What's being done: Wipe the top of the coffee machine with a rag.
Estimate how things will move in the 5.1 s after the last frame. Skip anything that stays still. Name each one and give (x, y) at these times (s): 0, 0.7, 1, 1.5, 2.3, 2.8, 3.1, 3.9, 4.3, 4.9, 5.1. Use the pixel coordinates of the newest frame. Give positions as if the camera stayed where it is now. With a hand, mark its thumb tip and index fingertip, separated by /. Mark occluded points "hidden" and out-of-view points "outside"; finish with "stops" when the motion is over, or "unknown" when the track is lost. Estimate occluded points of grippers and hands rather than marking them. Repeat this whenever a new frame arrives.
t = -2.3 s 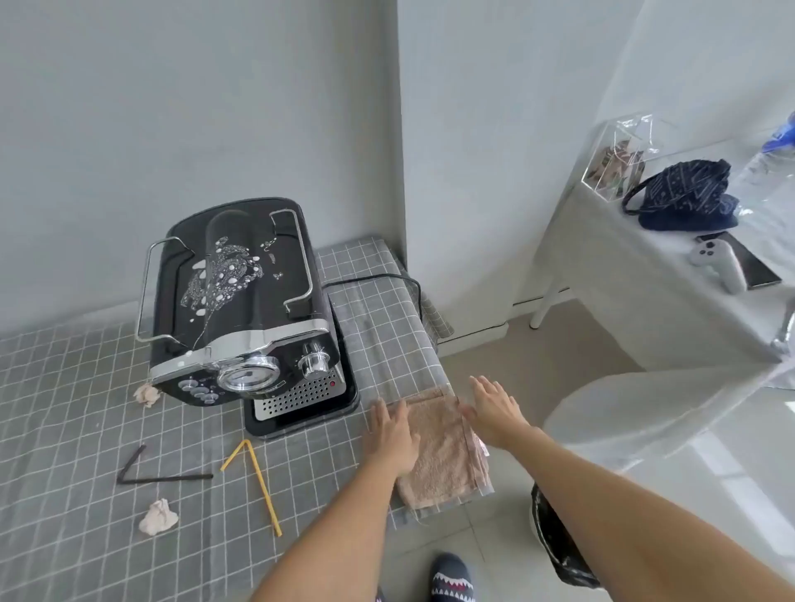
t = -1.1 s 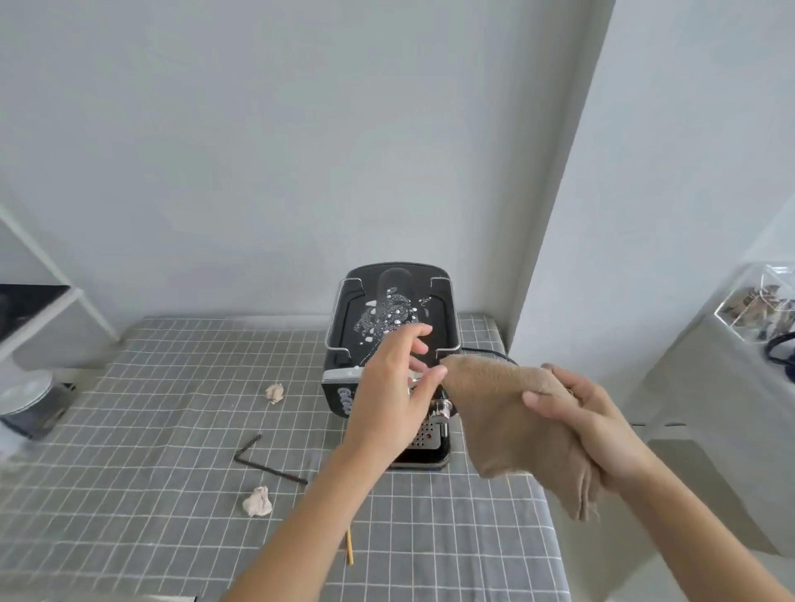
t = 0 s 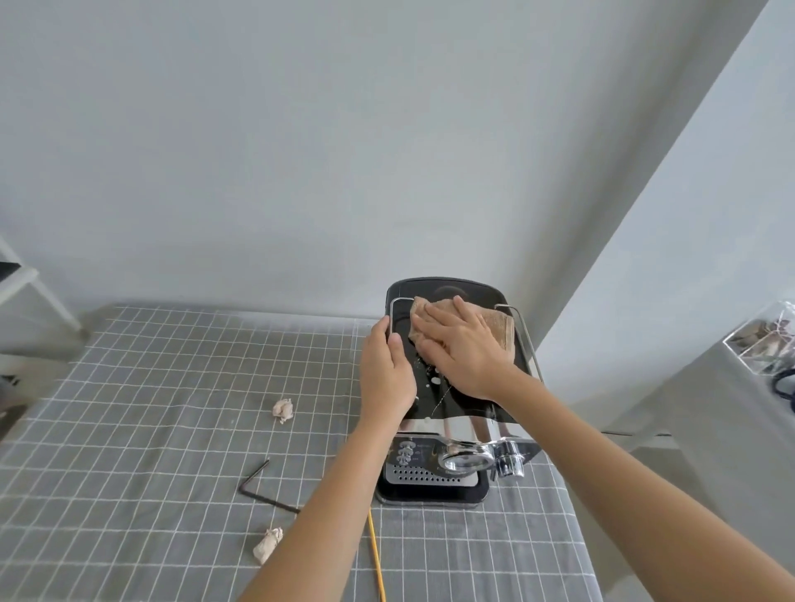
beige cloth rag: (470, 328) (471, 316) (462, 337) (491, 358) (488, 356) (475, 306) (487, 363) (515, 363) (492, 345) (509, 345) (516, 336)
right hand: (422, 335)/(411, 312) (443, 318)/(423, 299) (443, 360)/(412, 360) (486, 354)/(473, 370) (435, 367)/(428, 332) (434, 294)/(425, 280) (451, 384)/(428, 373) (467, 326)/(499, 313) (452, 327)/(437, 310) (515, 299)/(494, 307) (532, 291)/(520, 281)

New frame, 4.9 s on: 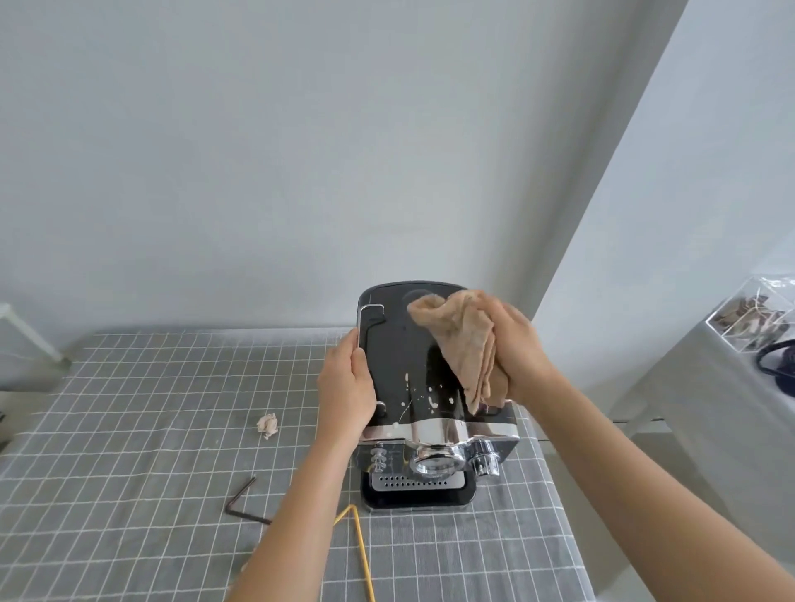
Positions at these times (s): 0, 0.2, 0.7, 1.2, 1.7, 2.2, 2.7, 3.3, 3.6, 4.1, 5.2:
beige cloth rag: (466, 345) (475, 336) (416, 347) (414, 393) (470, 362) (453, 367) (427, 341) (448, 391) (488, 383) (438, 379) (478, 338)
left hand: (354, 347)/(366, 326) (352, 347)/(363, 324) (352, 347)/(357, 326) (353, 347)/(356, 326) (352, 346)/(355, 325) (352, 348)/(354, 327) (353, 346)/(355, 324) (353, 347)/(355, 328) (355, 344)/(358, 324) (354, 346)/(356, 325) (436, 330)/(428, 297)
right hand: (470, 299)/(449, 308) (488, 289)/(476, 280) (407, 367)/(398, 352) (407, 390)/(408, 413) (451, 303)/(446, 316) (448, 360)/(456, 358) (407, 358)/(408, 326) (427, 413)/(424, 394) (500, 343)/(484, 368) (410, 415)/(409, 428) (510, 277)/(450, 296)

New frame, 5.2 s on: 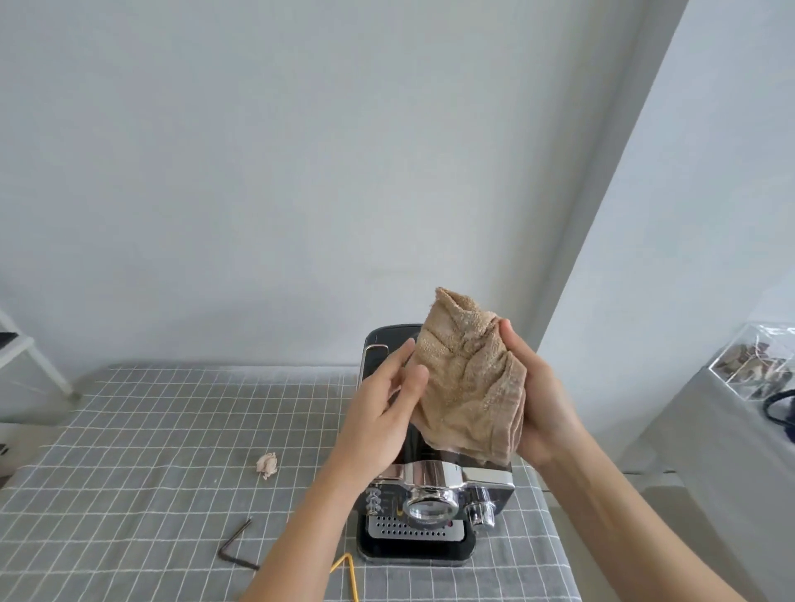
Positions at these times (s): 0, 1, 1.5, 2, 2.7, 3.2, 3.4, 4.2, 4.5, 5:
beige cloth rag: (468, 379) (439, 385) (427, 383) (474, 421) (433, 468) (459, 479) (474, 337) (466, 359) (451, 378) (472, 365)
left hand: (428, 370)/(423, 339) (405, 332)/(411, 335) (359, 366)/(359, 356) (362, 379)/(366, 364) stops
right hand: (497, 322)/(442, 338) (452, 379)/(448, 368) (398, 422)/(400, 358) (396, 433)/(393, 402) (418, 469)/(404, 439) (454, 479)/(427, 456) (458, 328)/(450, 318) (405, 331)/(415, 331) (429, 389)/(458, 361) (416, 330)/(422, 332)

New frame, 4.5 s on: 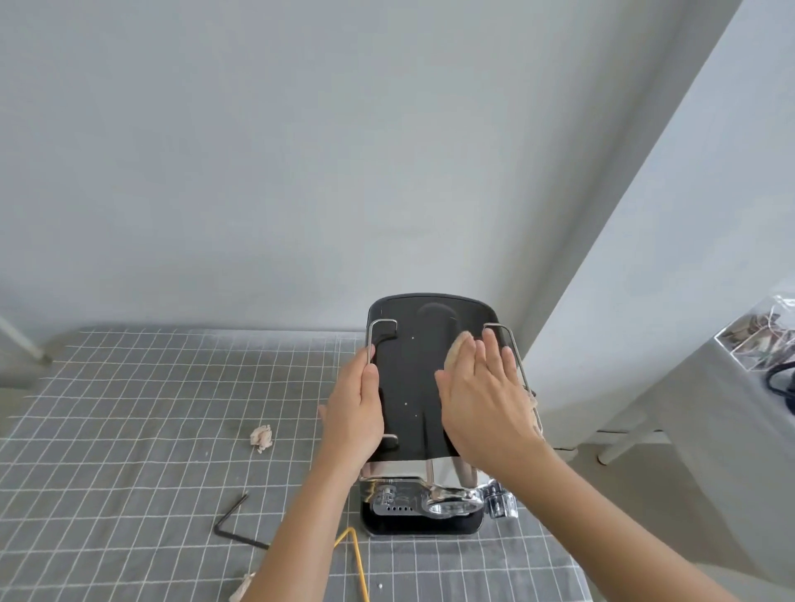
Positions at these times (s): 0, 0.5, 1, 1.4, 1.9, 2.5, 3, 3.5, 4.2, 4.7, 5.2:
beige cloth rag: (470, 357) (489, 341) (503, 387) (480, 413) (608, 464) (606, 346) (454, 314) (475, 302) (457, 304) (510, 324) (530, 404)
left hand: (369, 361)/(373, 341) (369, 362)/(375, 340) (368, 359)/(374, 339) (367, 358)/(376, 338) (366, 356)/(374, 338) (366, 354)/(363, 331) (383, 350)/(360, 326) (379, 354)/(359, 332) (382, 354)/(361, 333) (380, 356)/(362, 337) (379, 356)/(356, 339)
right hand: (445, 370)/(476, 338) (428, 300)/(433, 301) (418, 391)/(406, 381) (436, 490)/(409, 432) (609, 447)/(571, 412) (626, 289)/(606, 299) (434, 327)/(422, 282) (459, 307)/(461, 304) (443, 307)/(450, 313) (496, 292)/(508, 322) (519, 385)/(529, 416)

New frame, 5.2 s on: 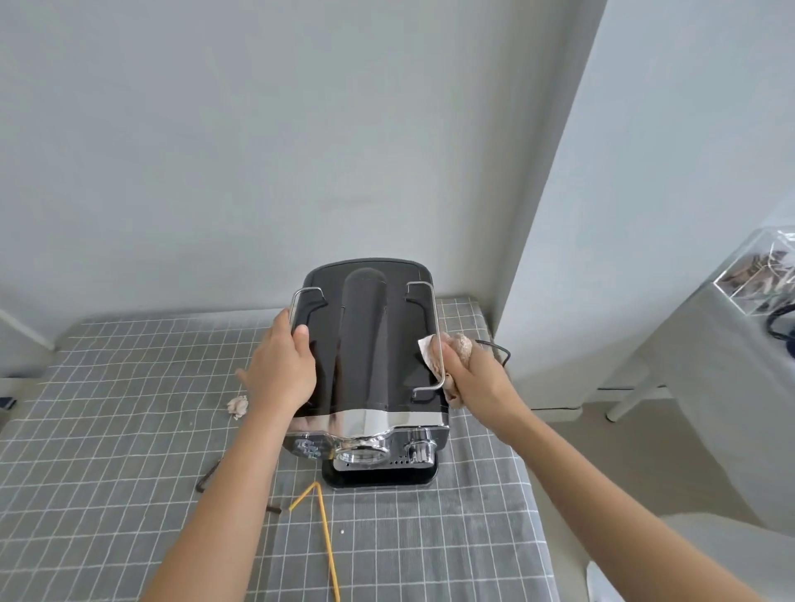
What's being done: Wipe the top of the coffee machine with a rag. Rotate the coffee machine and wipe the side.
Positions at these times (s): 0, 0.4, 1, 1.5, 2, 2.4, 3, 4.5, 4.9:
beige cloth rag: (447, 361) (468, 325) (491, 384) (462, 442) (470, 332) (472, 377) (469, 359) (463, 513) (463, 513)
left hand: (298, 324)/(284, 310) (301, 322)/(288, 309) (299, 322)/(286, 308) (298, 319)/(282, 308) (379, 303)/(351, 275) (378, 304)/(353, 274) (377, 302)/(355, 273) (289, 316)/(295, 333) (275, 320)/(281, 332)
right hand: (437, 343)/(445, 372) (461, 296)/(454, 302) (496, 350)/(473, 349) (464, 405)/(443, 418) (450, 323)/(435, 311) (459, 377)/(448, 359) (456, 346)/(449, 379) (484, 331)/(469, 338) (437, 313)/(446, 337)

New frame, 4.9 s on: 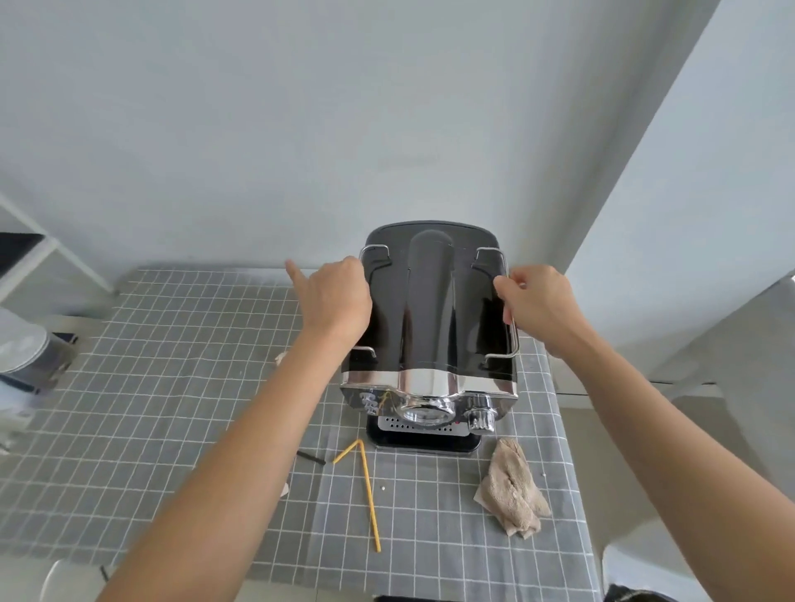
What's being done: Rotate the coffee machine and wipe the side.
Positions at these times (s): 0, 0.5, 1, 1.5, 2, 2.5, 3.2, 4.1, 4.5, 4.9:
beige cloth rag: (512, 489) (512, 489) (512, 489) (512, 489) (511, 474) (572, 430) (540, 325) (510, 388) (502, 433) (513, 436)
black and chrome coffee machine: (430, 331) (423, 328) (416, 303) (426, 306) (438, 312) stops
left hand: (342, 279)/(348, 291) (350, 257)/(348, 277) (387, 203)/(379, 216) (405, 214)/(401, 226) (470, 264)/(424, 233) (505, 259)/(492, 217) (529, 272)/(506, 243) stops
right hand: (509, 284)/(515, 309) (501, 287)/(507, 316) (444, 314)/(432, 324) (425, 333)/(428, 326) (485, 503)/(508, 453) (568, 434)/(560, 419) (536, 328)/(539, 307) (531, 386)/(510, 381) (511, 415)/(487, 419) (488, 437)/(493, 430)

